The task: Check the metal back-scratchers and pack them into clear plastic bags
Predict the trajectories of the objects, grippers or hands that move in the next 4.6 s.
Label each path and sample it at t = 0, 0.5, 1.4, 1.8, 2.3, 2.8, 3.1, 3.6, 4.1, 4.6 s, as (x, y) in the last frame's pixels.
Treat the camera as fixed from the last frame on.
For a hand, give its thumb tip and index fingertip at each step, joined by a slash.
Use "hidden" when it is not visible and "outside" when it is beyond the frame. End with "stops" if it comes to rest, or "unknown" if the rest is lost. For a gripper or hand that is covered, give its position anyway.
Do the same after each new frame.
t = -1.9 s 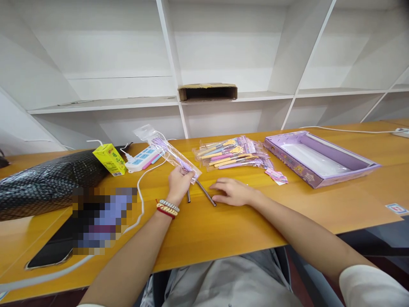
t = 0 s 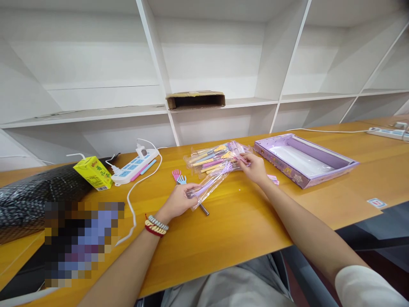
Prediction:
pink label card: (236, 153) (237, 152) (245, 157) (245, 155) (243, 156) (242, 161) (240, 161) (241, 162) (237, 165) (235, 164)
right hand: (239, 161)/(240, 163) (240, 161)/(244, 164) (244, 155)/(250, 156) (244, 156)/(251, 153) (247, 154)/(243, 155) (242, 162)/(245, 158) (241, 163)/(244, 160) (245, 164)/(241, 164) (240, 164)/(240, 163) (240, 161)/(240, 163)

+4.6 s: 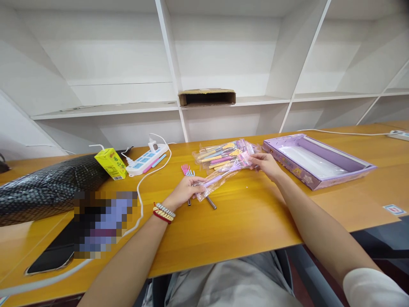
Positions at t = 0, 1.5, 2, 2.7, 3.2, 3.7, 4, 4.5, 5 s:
purple back-scratcher in clear plastic bag: (222, 176) (227, 152) (228, 153) hidden hidden hidden hidden hidden hidden
metal back-scratcher with blue claw: (207, 197) (207, 197) (207, 197) (202, 191) (198, 191) (199, 184) (193, 171) (201, 171) (191, 177)
left hand: (207, 189)/(209, 183) (211, 154)/(208, 156) (209, 156)/(207, 150) (197, 181)/(191, 185) (199, 185)/(194, 190) (201, 180)/(197, 190) (193, 171)/(196, 177) (200, 174)/(200, 179) (194, 171)/(195, 176)
right hand: (249, 159)/(248, 160) (247, 143)/(249, 138) (248, 143)/(249, 140) (231, 182)/(229, 183) (234, 182)/(233, 183) (263, 159)/(259, 164) (271, 170)/(275, 170) (275, 182)/(276, 178) (265, 174)/(268, 168)

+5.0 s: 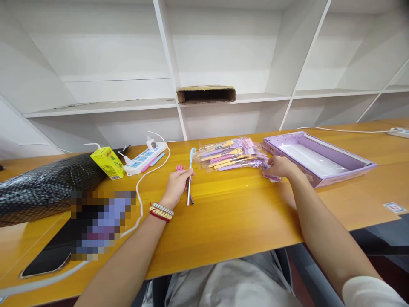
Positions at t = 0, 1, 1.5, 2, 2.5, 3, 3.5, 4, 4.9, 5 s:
metal back-scratcher with blue claw: (190, 177) (236, 174) (236, 173) (236, 174) (236, 171) (242, 164) (238, 168) (238, 173) (230, 182) (229, 183)
light blue handle sleeve: (157, 159) (157, 159) (165, 158) (175, 156) (186, 154) (203, 172) (204, 177) (212, 183) (205, 187) (204, 188)
left hand: (193, 169)/(194, 175) (197, 169)/(197, 168) (160, 160)/(158, 160) unknown
right hand: (265, 172)/(268, 166) (239, 164)/(233, 172) (234, 174)/(233, 173) (232, 177)/(231, 176) (244, 162)/(233, 171) (252, 158)/(240, 162) (249, 162)/(238, 165) (243, 168)/(234, 173) (237, 182)/(242, 187) (236, 182)/(240, 187)

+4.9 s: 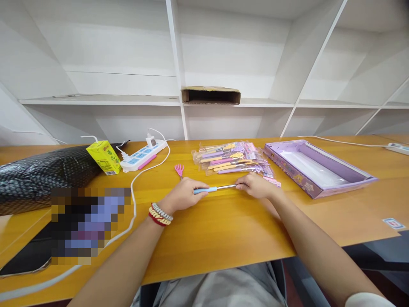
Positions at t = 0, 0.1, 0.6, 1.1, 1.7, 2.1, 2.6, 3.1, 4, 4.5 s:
metal back-scratcher with blue claw: (230, 186) (229, 187) (224, 194) (226, 193) (225, 192) (226, 192) (222, 183) (222, 186) (218, 187) (215, 189)
light blue handle sleeve: (204, 190) (203, 190) (211, 195) (214, 194) (211, 194) (214, 194) (207, 185) (209, 188) (190, 190) (180, 191)
left hand: (207, 192)/(209, 190) (207, 192)/(208, 191) (212, 196)/(212, 199) (215, 197)/(215, 195) (214, 196)/(215, 196) (214, 197)/(214, 196) (209, 187)/(206, 189) (207, 189)/(204, 192) (214, 191)/(216, 185) (214, 190)/(210, 192)
right hand: (237, 187)/(241, 192) (236, 187)/(239, 192) (226, 193)/(233, 198) (227, 194)/(232, 197) (229, 193)/(232, 196) (229, 193)/(231, 195) (229, 184)/(229, 184) (229, 186)/(231, 190) (227, 187)/(224, 187) (224, 189)/(222, 189)

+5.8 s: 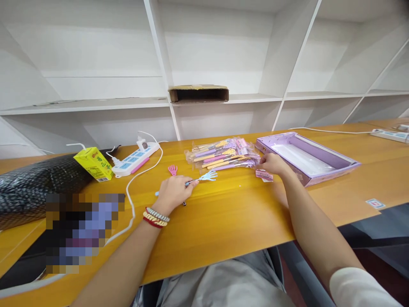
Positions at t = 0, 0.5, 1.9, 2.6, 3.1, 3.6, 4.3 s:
metal back-scratcher with blue claw: (193, 181) (201, 189) (215, 153) (204, 170) (207, 179) (211, 159) (216, 150)
light blue handle sleeve: (158, 194) (166, 202) (111, 170) (156, 181) (171, 187) hidden hidden
left hand: (197, 182)/(191, 187) (209, 189)/(201, 193) (144, 167)/(147, 164) (191, 174)/(190, 173) (206, 181)/(203, 181) (171, 168)/(173, 169) (136, 163)/(141, 160)
right hand: (256, 167)/(261, 167) (216, 182)/(216, 183) (296, 136)/(291, 141) (235, 157)/(234, 160) (222, 173)/(222, 172) (249, 151)/(252, 152) (296, 137)/(301, 136)

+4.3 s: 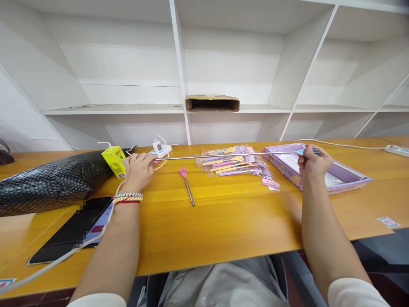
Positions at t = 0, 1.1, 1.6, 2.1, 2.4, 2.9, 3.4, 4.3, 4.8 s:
metal back-scratcher with blue claw: (227, 155) (230, 158) (236, 163) (230, 167) (228, 168) (226, 170) (220, 181) (230, 161) (243, 159)
light blue handle sleeve: hidden (139, 163) (158, 174) (171, 181) (169, 182) (171, 184) (182, 192) hidden hidden
left hand: (154, 162)/(158, 159) (174, 164)/(176, 163) (193, 171)/(197, 166) (204, 175)/(203, 174) (203, 175)/(202, 176) (205, 177)/(203, 179) (216, 183)/(212, 186) (181, 171)/(179, 173) (166, 167)/(167, 167)
right hand: (305, 147)/(309, 147) (289, 149)/(296, 150) (276, 150)/(284, 152) (258, 156)/(263, 157) (256, 157)/(261, 158) (249, 162)/(256, 162) (228, 176)/(233, 175) (281, 148)/(288, 151) (321, 146)/(330, 153)

